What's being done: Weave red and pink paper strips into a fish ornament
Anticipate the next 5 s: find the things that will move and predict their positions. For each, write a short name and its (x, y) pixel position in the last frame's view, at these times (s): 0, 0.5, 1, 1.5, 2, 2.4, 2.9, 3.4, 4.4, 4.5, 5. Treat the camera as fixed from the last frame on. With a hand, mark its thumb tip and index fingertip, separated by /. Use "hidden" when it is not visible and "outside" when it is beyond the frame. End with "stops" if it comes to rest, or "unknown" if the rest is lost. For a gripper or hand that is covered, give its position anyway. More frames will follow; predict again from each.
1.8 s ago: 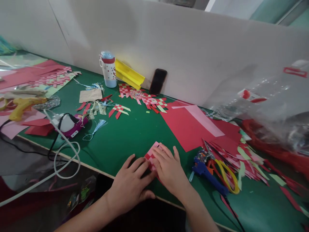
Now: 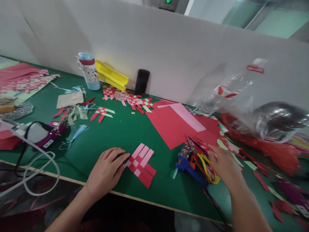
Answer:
blue hot glue gun: (187, 166) (187, 166) (187, 166) (187, 166) (211, 165) (226, 174) (182, 168) (179, 166) (187, 161) (182, 164) (177, 163)
left hand: (124, 163)/(130, 155) (124, 161)/(130, 155) (126, 162)/(130, 156) (125, 166)/(130, 159) (125, 166)/(130, 159) (126, 167)/(130, 160) (125, 169)/(132, 166) (127, 181)/(137, 177) (124, 175)/(131, 171) (127, 176)/(134, 171) (140, 175)/(143, 167)
right hand: (210, 151)/(206, 146) (203, 148)/(200, 145) (204, 147)/(201, 144) (208, 167)/(204, 164) (208, 169)/(209, 159) (237, 181)/(223, 181) (182, 171)/(173, 167) (179, 172)/(171, 167) (187, 164)/(181, 162) (181, 166)/(176, 165) (175, 168)/(171, 164)

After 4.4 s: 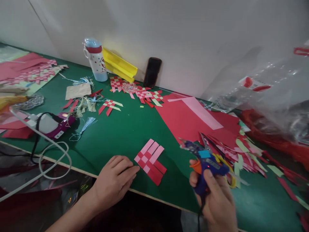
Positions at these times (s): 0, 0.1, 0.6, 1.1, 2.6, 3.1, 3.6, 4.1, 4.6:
blue hot glue gun: (206, 164) (199, 167) (192, 165) (190, 165) (190, 166) (197, 174) (198, 198) (196, 203) (197, 203)
left hand: (133, 172)/(140, 168) (136, 173)/(143, 169) (149, 173)/(153, 164) (151, 170)/(154, 159) (133, 165)/(146, 162) (143, 171)/(150, 170) (147, 178)/(150, 171) (153, 175)/(156, 173) (157, 180)/(154, 171)
right hand: (205, 167)/(196, 163) (196, 169)/(189, 165) (189, 170)/(183, 164) (190, 169)/(183, 163) (191, 172)/(184, 166) (199, 183)/(188, 175) (204, 211)/(192, 202) (203, 220)/(191, 212) unknown

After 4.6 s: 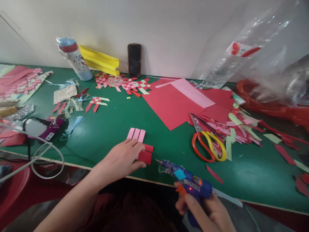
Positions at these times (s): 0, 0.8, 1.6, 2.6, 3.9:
blue hot glue gun: (187, 179) (191, 180) (188, 178) (174, 173) (162, 166)
left hand: (144, 163)/(141, 155) (142, 155)/(142, 161) (137, 156)/(138, 156) (140, 164)/(139, 157) (139, 154)/(139, 158)

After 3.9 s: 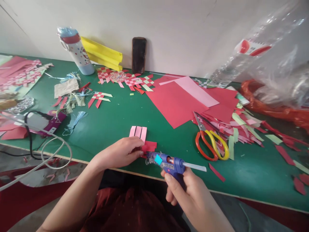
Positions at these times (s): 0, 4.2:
right hand: (166, 174)/(164, 179) (171, 173)/(168, 164)

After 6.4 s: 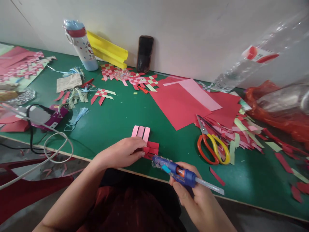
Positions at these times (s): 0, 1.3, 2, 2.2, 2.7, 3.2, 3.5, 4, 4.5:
blue hot glue gun: (176, 172) (173, 170) (171, 170) (173, 169) (175, 170) (182, 169) (211, 146) (197, 152) (195, 152)
right hand: (176, 178)/(173, 168) (172, 174)/(170, 165) (170, 174)/(168, 164) (172, 173)/(170, 165) (176, 175)/(173, 166) (181, 176)/(179, 167) (205, 159)/(217, 142) (196, 160)/(194, 149) (162, 161)/(153, 157)

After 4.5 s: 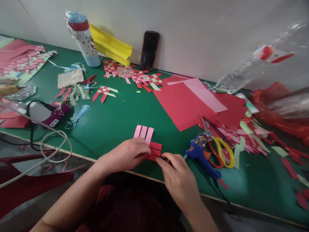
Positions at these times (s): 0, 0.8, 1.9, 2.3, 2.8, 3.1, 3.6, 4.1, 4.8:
left hand: (149, 154)/(149, 159) (144, 184)/(149, 157) (143, 191)/(149, 156) (143, 188)/(150, 155) stops
right hand: (165, 163)/(156, 158) (169, 171)/(156, 159) (153, 168)/(149, 155) (153, 169)/(149, 156) (150, 162)/(151, 147) (151, 163)/(150, 148) (152, 141)/(142, 138) (150, 141)/(141, 140) (154, 161)/(150, 148)

